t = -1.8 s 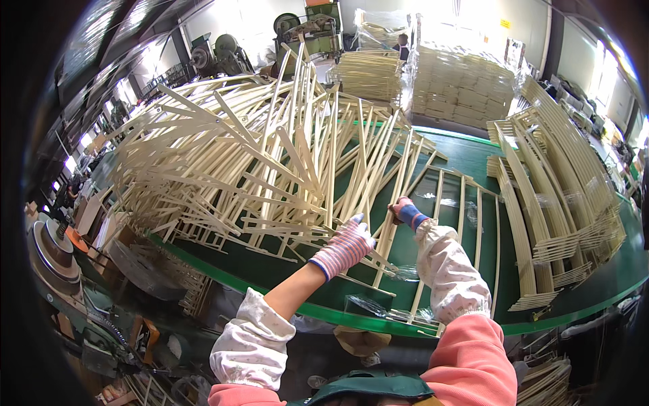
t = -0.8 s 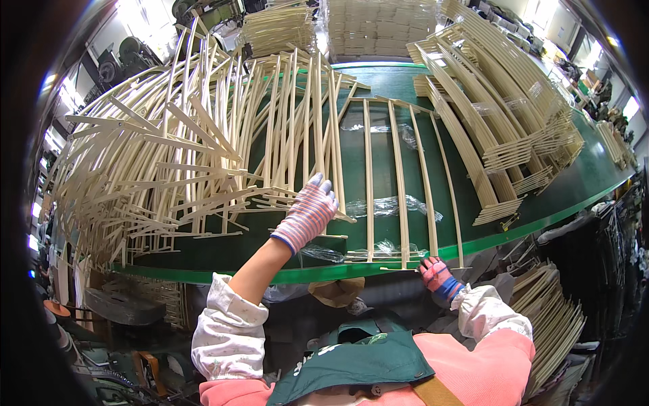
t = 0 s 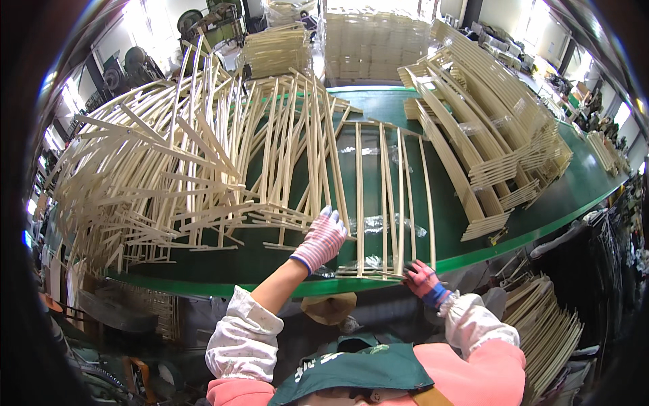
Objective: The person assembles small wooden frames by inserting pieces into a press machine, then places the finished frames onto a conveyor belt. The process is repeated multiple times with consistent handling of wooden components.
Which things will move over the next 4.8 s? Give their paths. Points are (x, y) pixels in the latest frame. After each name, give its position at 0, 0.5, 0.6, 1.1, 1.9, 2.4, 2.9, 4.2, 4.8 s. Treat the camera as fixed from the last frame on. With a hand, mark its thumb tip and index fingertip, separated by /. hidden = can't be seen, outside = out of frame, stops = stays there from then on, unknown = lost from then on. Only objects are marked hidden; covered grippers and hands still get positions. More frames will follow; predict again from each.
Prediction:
pale two-rail frame: (416, 198) (420, 181) (420, 149) (455, 108) (481, 132) (538, 146) (179, 342) outside outside
pale two-rail frame: (396, 198) (414, 181) (419, 150) (456, 111) (490, 128) (546, 142) (284, 251) outside hidden
left hand: (338, 237)/(337, 232) (335, 258)/(339, 248) (338, 257)/(340, 246) (362, 229)/(359, 215) (390, 259)/(347, 211) (325, 266)/(299, 236) (247, 319)/(255, 315) unknown
right hand: (405, 280)/(404, 274) (431, 232)/(437, 224) (453, 169)/(460, 157) (509, 82)/(517, 81) (440, 294)/(445, 285) (425, 330)/(431, 323) (312, 310)/(322, 278) (268, 376)/(266, 375) (221, 221)/(216, 225)

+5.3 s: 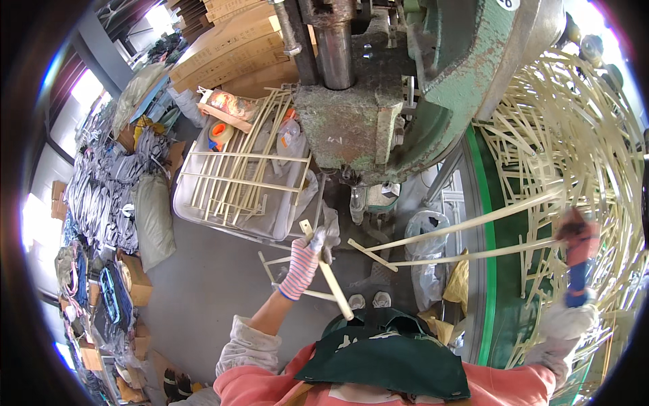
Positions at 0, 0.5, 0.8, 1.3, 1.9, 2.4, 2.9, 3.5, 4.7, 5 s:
pale two-rail frame: (472, 239) (389, 225) (383, 229) (375, 243) (372, 241) (391, 236) (386, 226) (385, 223) (387, 227) (312, 300)
pale two-rail frame: (309, 274) (353, 248) (351, 240) (354, 246) (353, 244) (338, 251) (335, 240) (332, 236) (319, 212) (271, 242)
left hand: (322, 231)/(329, 243) (362, 204)/(362, 212) (361, 198)/(362, 204) (366, 207)/(365, 212) (362, 203)/(360, 210) (349, 208)/(352, 200) (358, 203)/(361, 195) (338, 238)/(341, 241) (325, 223)/(314, 215) (246, 246)/(232, 234)
right hand: (564, 227)/(564, 217) (399, 238)/(394, 237) (390, 241)/(384, 242) (376, 200)/(380, 195) (380, 193)/(372, 189) (370, 212)/(368, 193) (376, 229)/(373, 196) (385, 230)/(386, 238) (379, 228)/(378, 239) (419, 237)/(415, 237)

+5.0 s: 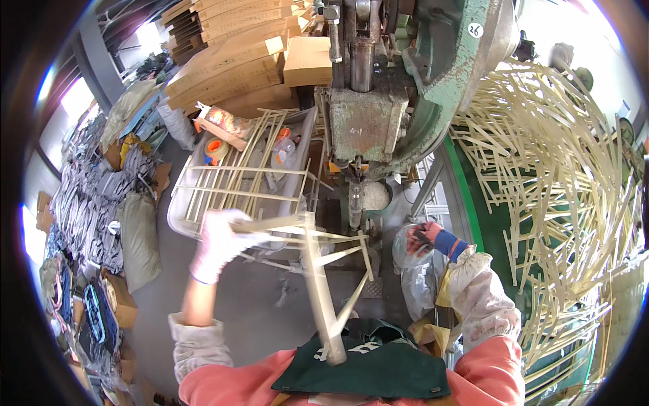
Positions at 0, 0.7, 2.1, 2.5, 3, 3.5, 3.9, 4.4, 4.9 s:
pale two-rail frame: (324, 289) (308, 326) (379, 235) (379, 233) (380, 232) (382, 239) (385, 245) (392, 241) (387, 246)
pale two-rail frame: (284, 235) (316, 310) (344, 243) (342, 248) (345, 243) (347, 242) (344, 239) (339, 239) (334, 237)
left hand: (260, 238)/(246, 228) (178, 341)/(183, 338) (363, 208)/(358, 218) (353, 213)/(354, 219) (350, 210)/(353, 211) (353, 208)/(347, 195) (353, 202)/(353, 191) (355, 205)/(359, 198) (354, 204)/(358, 199)
right hand: (413, 236)/(409, 237) (434, 285)/(428, 287) (380, 207)/(380, 204) (370, 212)/(371, 210) (376, 212)/(374, 212) (364, 202)/(363, 201) (363, 212)/(365, 209) (366, 207)/(363, 206) (369, 206)/(366, 203)

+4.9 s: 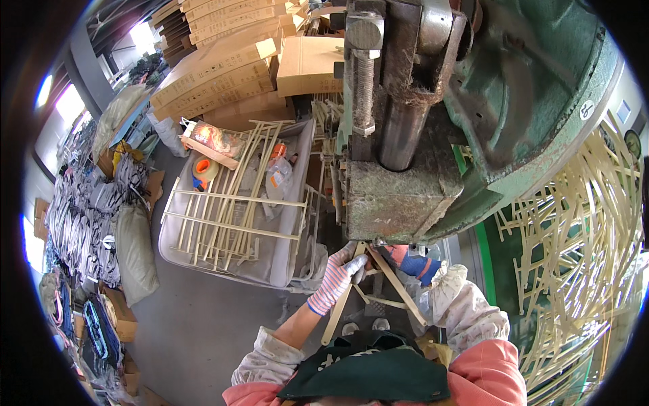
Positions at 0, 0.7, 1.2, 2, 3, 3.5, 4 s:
pale two-rail frame: (396, 284) (387, 292) (385, 294) (396, 273) (407, 311) (485, 368) outside
pale two-rail frame: (343, 294) (335, 289) (335, 285) (343, 279) (323, 309) (455, 393) outside
left hand: (365, 257)/(368, 249) (367, 253)/(368, 262) (368, 255)/(373, 254) (336, 290)/(339, 301) (290, 315)/(285, 306) (437, 400)/(442, 369) outside
right hand: (377, 242)/(373, 237) (371, 248)/(369, 241) (372, 249)/(370, 249) (401, 283)/(397, 276) (435, 323)/(434, 305) (503, 373)/(493, 373) unknown

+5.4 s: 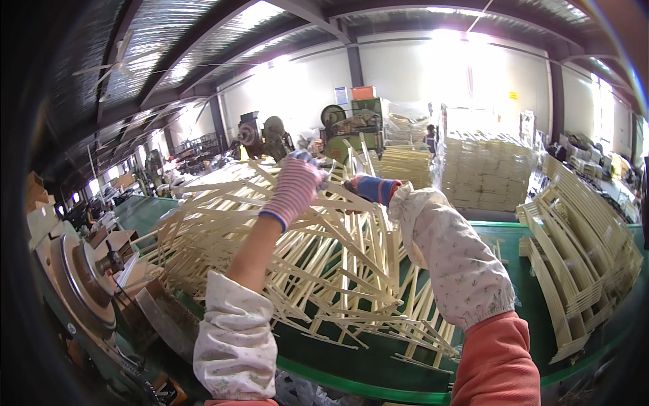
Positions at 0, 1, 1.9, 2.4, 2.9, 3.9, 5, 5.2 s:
pale hinged pair of frames: hidden (489, 317) (560, 276) (491, 268) (420, 282) (438, 285) (414, 283) (414, 283)
left hand: (318, 183)/(316, 179) (448, 351)/(459, 338) (458, 346)/(457, 341) (499, 259)/(488, 258) (434, 300)/(432, 293) (431, 327)/(424, 319) (467, 328)/(461, 320) (446, 338)/(441, 328)
right hand: (345, 206)/(349, 204) (470, 378)/(474, 363) (596, 297)/(598, 296) (506, 334)/(520, 324) (421, 336)/(426, 319) (452, 293)/(460, 283) (450, 279)/(448, 277) (477, 359)/(479, 354)

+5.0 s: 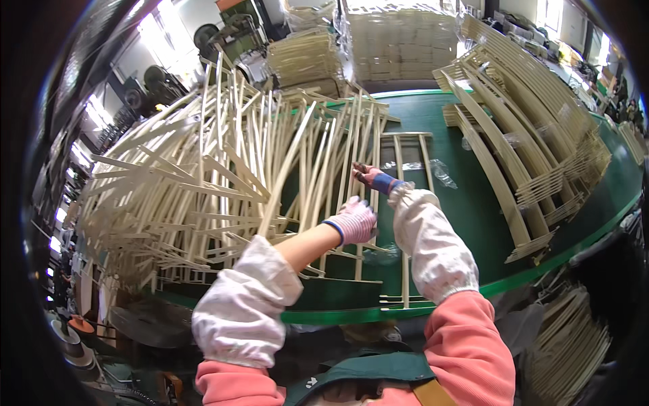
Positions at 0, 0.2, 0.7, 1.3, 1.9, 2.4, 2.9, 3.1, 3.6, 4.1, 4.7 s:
pale two-rail frame: (415, 183) (415, 183) (437, 211) (488, 137) (606, 252) (270, 285) outside outside hidden outside (219, 341)
pale two-rail frame: hidden (419, 219) (432, 213) (488, 143) (524, 127) (281, 281) (221, 405) outside outside outside outside
left hand: (374, 234)/(365, 224) (360, 244)/(350, 233) (354, 244)/(343, 239) (364, 242)/(350, 248) (449, 336)/(427, 245) (266, 367)/(248, 348) outside/(230, 397) outside/(222, 404) outside unknown
right hand: (350, 170)/(349, 167) (407, 264)/(408, 256) (445, 293)/(444, 289) (571, 89)/(573, 79) (435, 369)/(428, 356) (259, 360)/(250, 323) outside/(212, 400) outside/(218, 405) (287, 371)/(287, 368) (258, 303)/(258, 301) (178, 272)/(176, 271)

